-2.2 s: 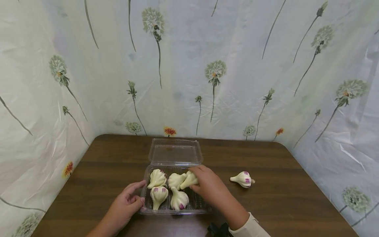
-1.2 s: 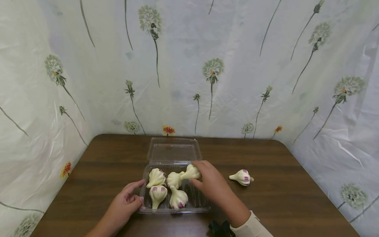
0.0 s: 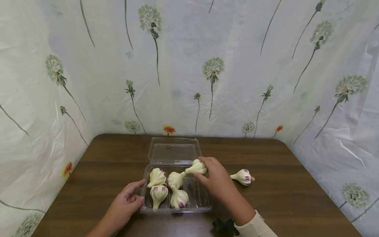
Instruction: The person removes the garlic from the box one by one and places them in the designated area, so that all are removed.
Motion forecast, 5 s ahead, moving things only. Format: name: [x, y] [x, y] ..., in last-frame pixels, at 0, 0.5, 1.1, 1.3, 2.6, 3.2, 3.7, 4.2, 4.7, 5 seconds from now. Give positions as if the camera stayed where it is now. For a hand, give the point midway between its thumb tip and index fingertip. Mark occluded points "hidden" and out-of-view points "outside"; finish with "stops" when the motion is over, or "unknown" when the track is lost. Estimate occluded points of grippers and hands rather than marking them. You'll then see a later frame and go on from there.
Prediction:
white garlic bulb: [198, 167] [202, 167] [205, 164] [207, 164] [219, 166] [225, 167] [231, 166] [236, 164] [241, 164] [245, 163]
right hand: [204, 164] [208, 164] [211, 162] [213, 162] [224, 164] [230, 163] [236, 162] [241, 162] [246, 160] [249, 160]

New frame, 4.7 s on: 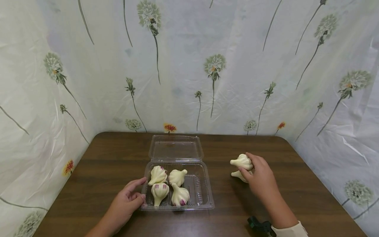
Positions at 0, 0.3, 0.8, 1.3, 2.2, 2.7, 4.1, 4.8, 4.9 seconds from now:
white garlic bulb: [243, 162] [246, 161] [251, 162] [255, 163] [261, 168] [260, 170] [260, 174] stops
right hand: [248, 159] [251, 158] [255, 158] [259, 159] [265, 162] [265, 164] [265, 166] [268, 163] [269, 162]

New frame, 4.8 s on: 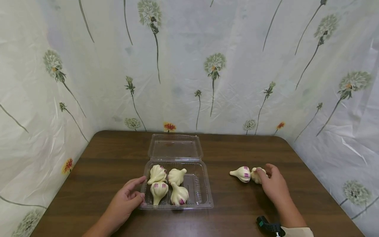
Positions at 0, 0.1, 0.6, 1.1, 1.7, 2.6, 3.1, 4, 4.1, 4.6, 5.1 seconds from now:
right hand: [268, 163] [269, 162] [267, 158] [260, 158] [245, 161] [220, 166] [210, 171] [194, 183] [193, 184] [188, 189] [186, 191]

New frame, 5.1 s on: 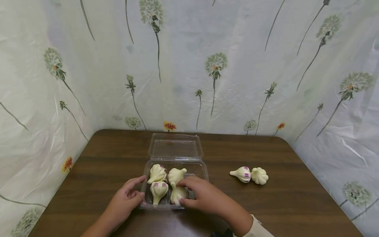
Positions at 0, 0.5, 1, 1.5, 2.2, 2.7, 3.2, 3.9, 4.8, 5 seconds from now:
white garlic bulb with purple marks: [179, 195] [179, 194] [179, 194] [179, 194] [180, 194] [179, 194] [181, 192] [184, 184] [193, 177] [195, 176]
right hand: [186, 191] [185, 190] [185, 190] [185, 190] [185, 190] [185, 189] [187, 186] [191, 178] [201, 172] [203, 171]

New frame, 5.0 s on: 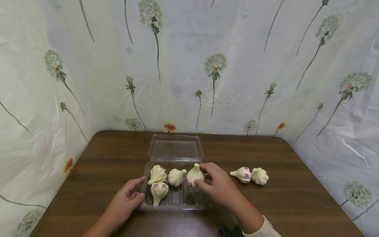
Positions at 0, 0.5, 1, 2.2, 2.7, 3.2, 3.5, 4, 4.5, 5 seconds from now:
white garlic bulb with purple marks: [195, 176] [200, 174] [206, 170] [229, 166] [238, 163] [245, 161] [250, 160] [259, 161] [268, 162] [274, 166]
right hand: [203, 171] [208, 170] [213, 166] [236, 162] [244, 158] [252, 157] [257, 156] [266, 157] [274, 158] [281, 162]

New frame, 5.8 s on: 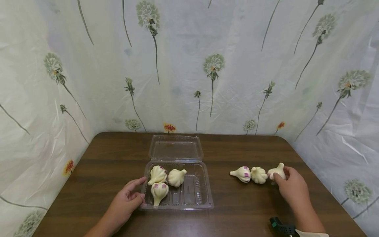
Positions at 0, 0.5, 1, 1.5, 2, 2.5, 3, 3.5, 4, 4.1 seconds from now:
right hand: [284, 167] [284, 167] [285, 166] [282, 162] [255, 160] [228, 163] [208, 169] [196, 173] [188, 173] [187, 174]

